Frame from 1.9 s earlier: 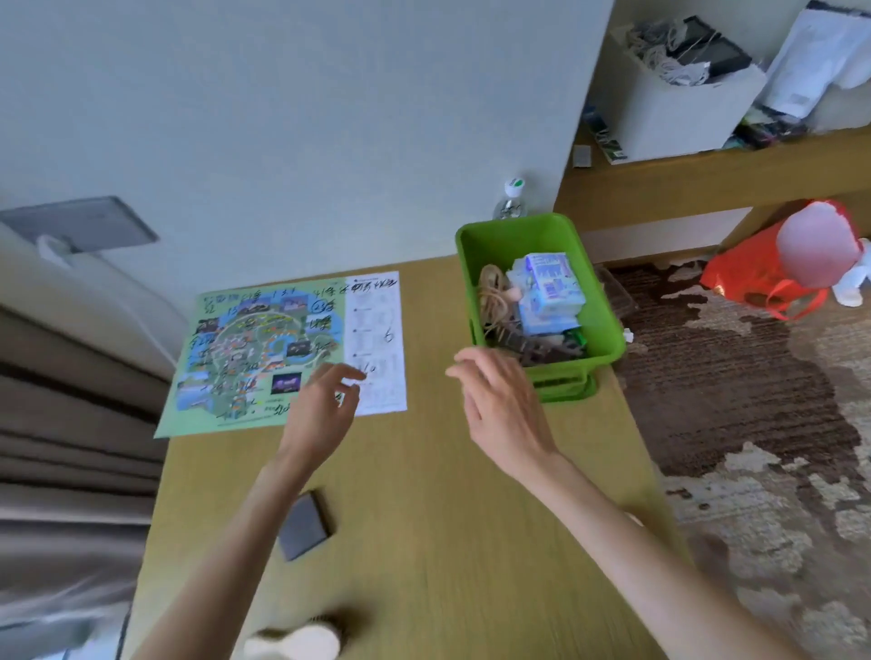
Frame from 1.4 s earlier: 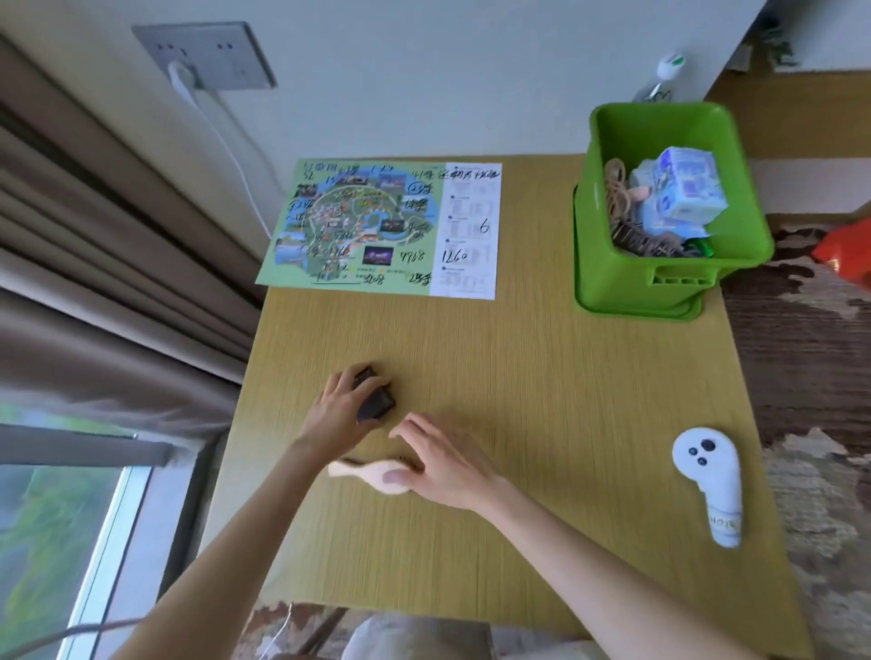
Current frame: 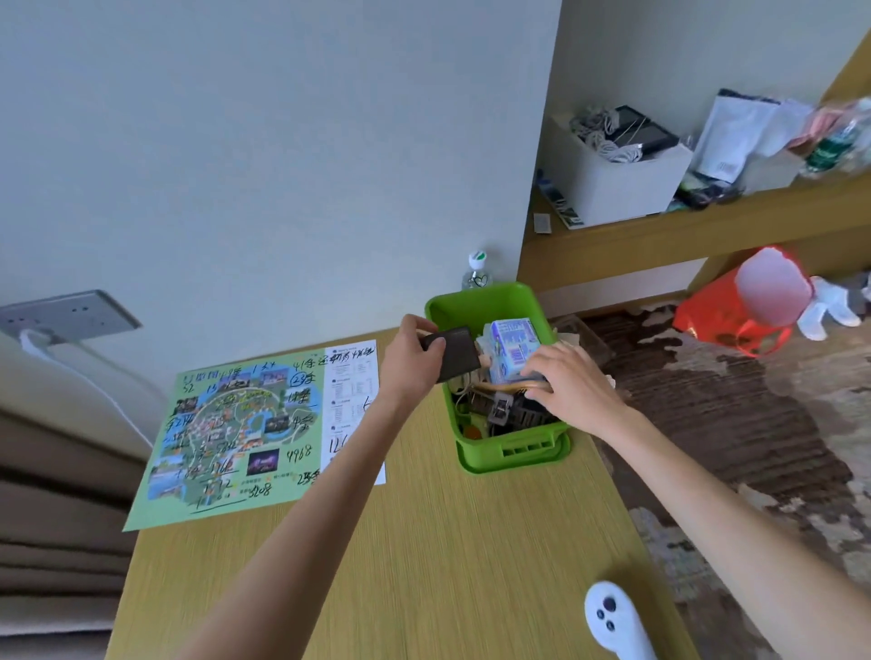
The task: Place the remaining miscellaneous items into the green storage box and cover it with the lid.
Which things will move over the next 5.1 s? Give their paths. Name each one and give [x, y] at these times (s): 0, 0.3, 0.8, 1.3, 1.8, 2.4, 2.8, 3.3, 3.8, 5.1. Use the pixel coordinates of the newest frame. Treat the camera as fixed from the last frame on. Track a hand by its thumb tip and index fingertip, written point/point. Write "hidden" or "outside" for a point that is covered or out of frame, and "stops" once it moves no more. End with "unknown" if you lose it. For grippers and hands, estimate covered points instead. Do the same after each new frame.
small black case: [452, 354] [475, 331] [298, 435] [298, 435] [298, 435] [298, 435] [298, 435] [298, 435] hidden hidden
wooden hairbrush: [517, 386] [357, 471] [357, 471] [357, 471] [357, 471] [357, 471] [357, 471] [357, 471] [357, 471] hidden
green storage box: [498, 374] [498, 374] [498, 371] [400, 380] [331, 451] [334, 451] [334, 451] [333, 453] [329, 478] [324, 471]
green plastic lid: [514, 463] [514, 463] [514, 463] [514, 463] [514, 463] [491, 402] [487, 404] [402, 367] [350, 352] [318, 452]
left hand: [436, 338]/[431, 331] [466, 327]/[459, 330] [444, 363]/[437, 364] [339, 374]/[332, 382] [267, 451]/[256, 462] [268, 453]/[262, 454] [269, 452]/[263, 452] [269, 448]/[259, 452] [278, 400]/[307, 411] [254, 459]/[253, 469]
right hand: [524, 391]/[523, 371] [558, 381]/[562, 344] [558, 371]/[564, 367] [469, 378]/[472, 372] [392, 443]/[397, 435] [468, 473]/[477, 445] [465, 473]/[463, 456] [457, 354]/[459, 359] [457, 348]/[452, 352] [392, 452]/[399, 434]

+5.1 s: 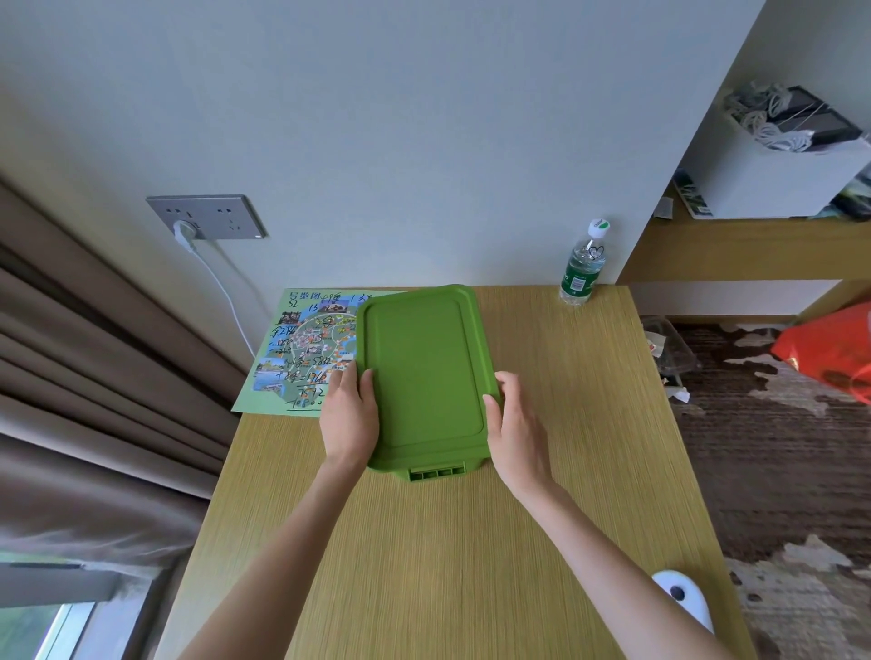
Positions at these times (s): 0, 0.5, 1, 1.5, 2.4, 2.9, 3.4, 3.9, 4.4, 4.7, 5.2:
green storage box: [427, 395] [442, 400] [461, 484] [449, 489] [429, 486] [428, 474] [431, 466] [429, 470] [424, 433] [376, 346] [310, 291]
green plastic lid: [426, 376] [441, 375] [454, 445] [450, 453] [469, 453] [466, 449] [463, 451] [461, 448] [457, 413] [406, 338] [330, 292]
left hand: [363, 370]/[357, 380] [384, 372]/[375, 373] [419, 489]/[409, 473] [391, 479]/[379, 477] [388, 388]/[404, 358] [411, 371]/[421, 346] [426, 362]/[443, 339] [399, 366]/[400, 387] [378, 335]/[376, 362] [314, 282]/[319, 309] [244, 264]/[234, 292]
right hand: [490, 394]/[498, 379] [514, 394]/[516, 402] [538, 433]/[540, 442] [538, 447]/[542, 435] [509, 496]/[569, 480] [512, 497]/[575, 484] [516, 506]/[574, 486] [530, 521]/[536, 534] [538, 465]/[540, 483] [478, 346]/[489, 361] [389, 267]/[405, 285]

